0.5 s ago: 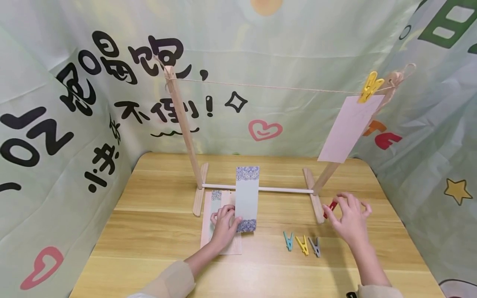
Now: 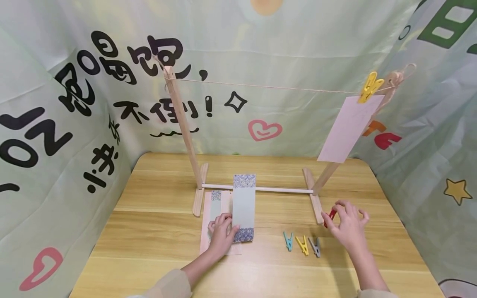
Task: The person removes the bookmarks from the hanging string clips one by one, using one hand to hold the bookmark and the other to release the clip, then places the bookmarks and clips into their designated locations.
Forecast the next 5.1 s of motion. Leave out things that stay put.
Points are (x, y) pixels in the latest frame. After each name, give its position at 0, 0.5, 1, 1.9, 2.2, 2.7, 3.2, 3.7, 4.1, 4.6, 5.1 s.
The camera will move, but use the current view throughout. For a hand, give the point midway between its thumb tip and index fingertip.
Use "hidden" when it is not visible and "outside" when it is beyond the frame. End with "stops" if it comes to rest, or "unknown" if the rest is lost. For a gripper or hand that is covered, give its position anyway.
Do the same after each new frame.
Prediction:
white bookmark with blue patterned ends: (244, 208) (242, 212) (240, 215) (237, 218) (237, 220) stops
red clothespin: (330, 217) (331, 223) (331, 230) (329, 239) (330, 240) (328, 242) (328, 244) stops
left hand: (241, 228) (240, 232) (238, 236) (236, 239) stops
right hand: (333, 215) (332, 222) (331, 230) (329, 236) (329, 238) stops

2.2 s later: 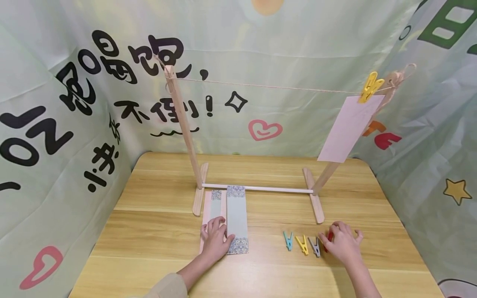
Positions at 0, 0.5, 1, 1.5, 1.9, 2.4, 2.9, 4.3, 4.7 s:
left hand: (235, 239) (234, 240) (234, 240) (233, 240) (233, 240) (233, 237) (233, 237) (247, 211) (256, 201)
right hand: (329, 237) (329, 238) (329, 240) (332, 241) (332, 243) (331, 239) (332, 240) (343, 198) (346, 178)

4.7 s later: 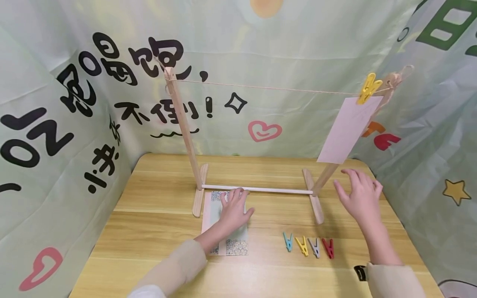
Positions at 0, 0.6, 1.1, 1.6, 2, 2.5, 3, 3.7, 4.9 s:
left hand: (256, 202) (270, 184) (285, 172) (300, 166) (308, 161) (316, 158) (323, 156) (328, 154) (321, 155)
right hand: (345, 179) (357, 153) (373, 131) (383, 111) (388, 97) (384, 83) (378, 79) stops

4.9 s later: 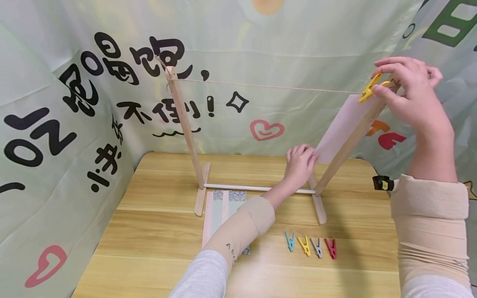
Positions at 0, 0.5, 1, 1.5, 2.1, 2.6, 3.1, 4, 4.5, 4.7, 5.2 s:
plain pale pink bookmark: (343, 129) (342, 129) (336, 128) (332, 132) (322, 141) (309, 151) (297, 160) (280, 178) (270, 188) (267, 191) (263, 200)
yellow clothespin: (372, 88) (373, 86) (380, 82) (390, 81) (395, 93) (389, 117) (376, 149) (364, 185) (355, 199) (352, 207) (349, 223)
left hand: (323, 155) (323, 155) (321, 157) (318, 159) (309, 166) (300, 176) (289, 185) (274, 202) (267, 211) (264, 215) (260, 224)
right hand: (381, 79) (384, 77) (395, 72) (408, 70) (413, 83) (405, 110) (386, 145) (365, 187) (356, 201) (353, 206) (351, 220)

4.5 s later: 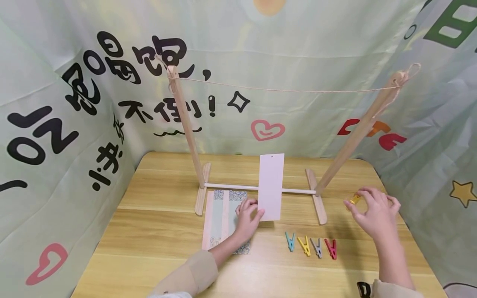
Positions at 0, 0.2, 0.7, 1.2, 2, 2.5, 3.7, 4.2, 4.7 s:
plain pale pink bookmark: (271, 187) (268, 190) (264, 199) (259, 208) (256, 214) (252, 217) (249, 222) stops
yellow clothespin: (356, 199) (352, 207) (349, 223) (348, 234) (349, 244) stops
left hand: (267, 211) (265, 214) (261, 223) (257, 232) (254, 239) (250, 241) (245, 246) stops
right hand: (356, 201) (354, 206) (351, 220) (350, 230) (352, 240) (350, 241) stops

